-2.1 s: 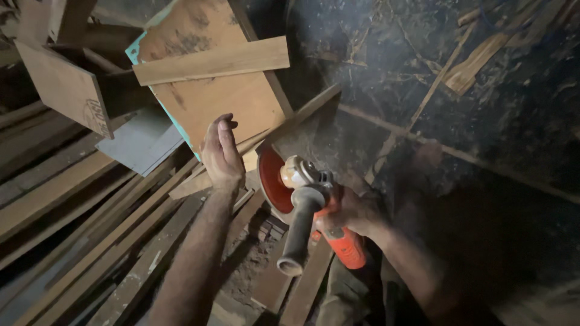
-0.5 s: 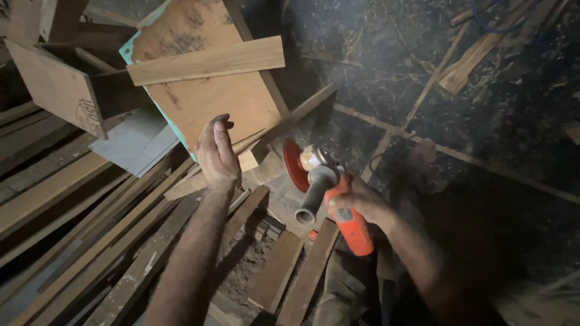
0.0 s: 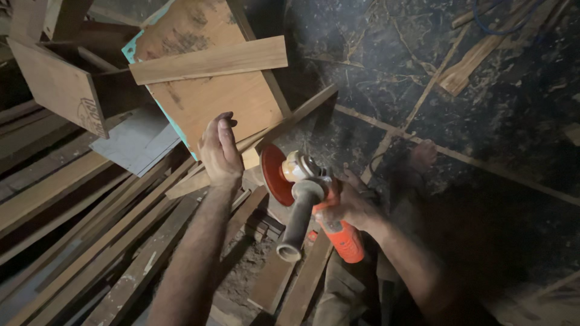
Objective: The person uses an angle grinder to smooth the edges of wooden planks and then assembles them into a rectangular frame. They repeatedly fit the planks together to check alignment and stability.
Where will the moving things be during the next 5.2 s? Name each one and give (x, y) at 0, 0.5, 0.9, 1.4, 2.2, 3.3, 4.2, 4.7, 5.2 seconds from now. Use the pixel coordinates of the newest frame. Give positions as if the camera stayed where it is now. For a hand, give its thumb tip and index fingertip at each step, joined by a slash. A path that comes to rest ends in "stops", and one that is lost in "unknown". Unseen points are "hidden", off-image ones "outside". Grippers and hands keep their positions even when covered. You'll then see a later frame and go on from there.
orange angle grinder: (322, 201) (323, 197) (322, 192) (327, 192) (331, 195) (322, 203) (354, 221) (409, 202) (358, 161)
left hand: (221, 121)/(229, 115) (222, 124)/(228, 115) (221, 124)/(227, 115) (221, 124)/(228, 115) (220, 123)/(227, 113) (221, 124)/(229, 114) (214, 127)/(220, 114) (381, 278)/(385, 227) (363, 250)/(350, 215)
right hand: (325, 218)/(310, 187) (322, 207)/(312, 184) (318, 199)/(313, 184) (321, 196)/(318, 184) (331, 206)/(316, 179) (326, 213)/(314, 188) (353, 225)/(345, 208) (424, 200)/(409, 182) (396, 149)/(383, 134)

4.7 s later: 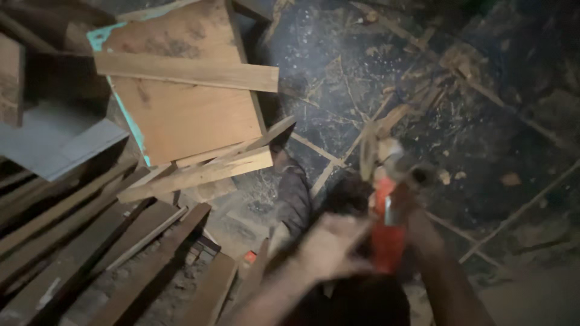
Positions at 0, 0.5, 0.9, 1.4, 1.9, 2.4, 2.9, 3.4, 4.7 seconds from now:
orange angle grinder: (388, 201) (368, 160) (269, 92) (136, 46) (142, 122) (141, 123) (148, 125) stops
narrow wooden plank: (187, 71) (187, 71) (187, 71) (187, 71) (187, 71) (187, 71) (192, 56) (271, 97) (238, 70)
left hand: (368, 264)/(368, 223) (359, 237)/(359, 202) (308, 163)/(316, 128) (210, 77)/(198, 77) (223, 121)/(224, 121) (220, 123)/(219, 125) (208, 120)/(205, 129) (213, 126)/(198, 112) (218, 121)/(219, 122)
right hand: (396, 201)/(381, 190) (390, 156)/(372, 149) (309, 91)/(290, 89) (166, 75)/(168, 53) (171, 129)/(165, 115) (165, 130)/(160, 115) (207, 73)/(207, 43) (287, 126)/(297, 91) (229, 88)/(231, 66)

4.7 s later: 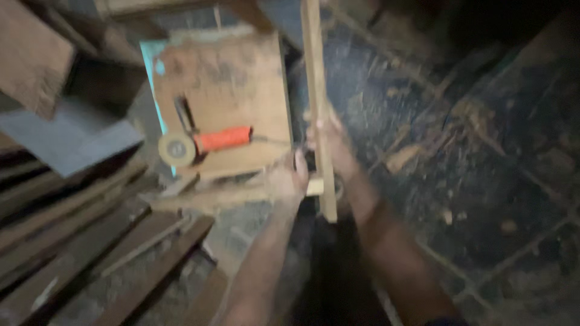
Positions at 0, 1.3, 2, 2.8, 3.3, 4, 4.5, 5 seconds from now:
narrow wooden plank: (319, 104) (320, 104) (320, 101) (321, 105) (321, 112) (314, 139) (315, 127) (316, 115)
right hand: (319, 123)/(319, 101) (321, 121)/(316, 108) (322, 120)/(313, 109) (327, 114)/(317, 103) (327, 118)/(317, 108) (320, 121)/(308, 115) unknown

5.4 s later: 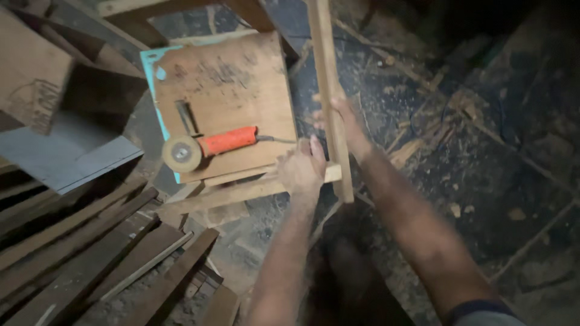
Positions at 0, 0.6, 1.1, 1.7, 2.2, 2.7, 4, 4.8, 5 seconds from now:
narrow wooden plank: (329, 91) (313, 14) outside (320, 1) (300, 31) (331, 58) (162, 101) stops
left hand: (313, 138)/(308, 150) (317, 118)/(313, 132) (319, 115)/(315, 128) (322, 116)/(317, 129) (313, 126)/(311, 136) (293, 127)/(291, 121) (260, 112)/(247, 89) (180, 214)/(189, 190) (237, 245)/(237, 241)
right hand: (335, 100)/(322, 93) (341, 75)/(322, 72) (341, 72)/(327, 66) (344, 85)/(330, 81) (329, 95)/(328, 79) (359, 115)/(360, 98) (268, 53)/(275, 53) (243, 143)/(244, 128) (296, 170)/(300, 154)

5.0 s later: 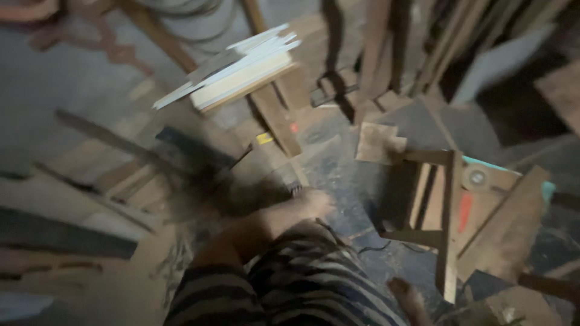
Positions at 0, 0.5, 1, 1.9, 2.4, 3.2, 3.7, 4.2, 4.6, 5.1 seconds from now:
wide thick wooden plank: hidden hidden hidden (275, 127) (344, 263) outside (490, 301) (515, 219) (507, 215) (463, 229)
left hand: (339, 212)/(335, 206) (267, 178)/(261, 171) (275, 102)/(267, 89) (272, 150)/(271, 137) (309, 263)/(318, 254) outside/(351, 305) (372, 302)/(399, 281) (435, 233)/(446, 224) (443, 218)/(454, 217) (440, 199)/(441, 211)
right hand: (390, 270)/(394, 267) (366, 239)/(370, 241) (354, 213)/(360, 220) (352, 234)/(343, 234) (361, 304)/(344, 274) outside/(397, 315) (424, 304)/(429, 292) (478, 254)/(495, 255) (489, 249)/(504, 248) (458, 271)/(490, 250)

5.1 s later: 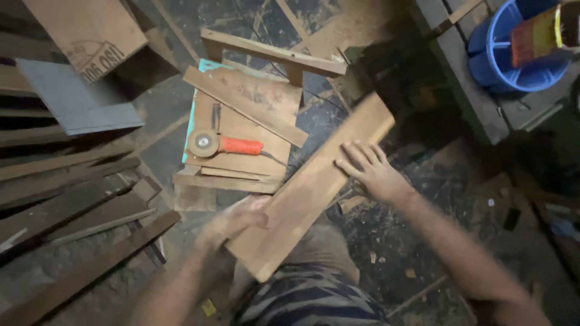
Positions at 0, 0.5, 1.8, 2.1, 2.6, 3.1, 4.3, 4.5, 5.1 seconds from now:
wide thick wooden plank: (310, 186) (290, 196) (373, 116) (371, 112) (370, 116) (375, 110) (366, 123) (363, 125) (364, 137)
left hand: (267, 223)/(284, 209) (263, 195)/(279, 207) (343, 205)/(335, 199) (333, 199)/(334, 196) (335, 206)/(336, 201) (337, 197)/(335, 195) (237, 163)/(234, 161) stops
right hand: (356, 189)/(339, 160) (351, 232)/(343, 190) (369, 141)/(357, 143) (368, 142)/(359, 142) (368, 144)/(358, 141) (369, 139)/(362, 134) (360, 148)/(355, 141) (359, 149)/(354, 142) (364, 142)/(360, 140)

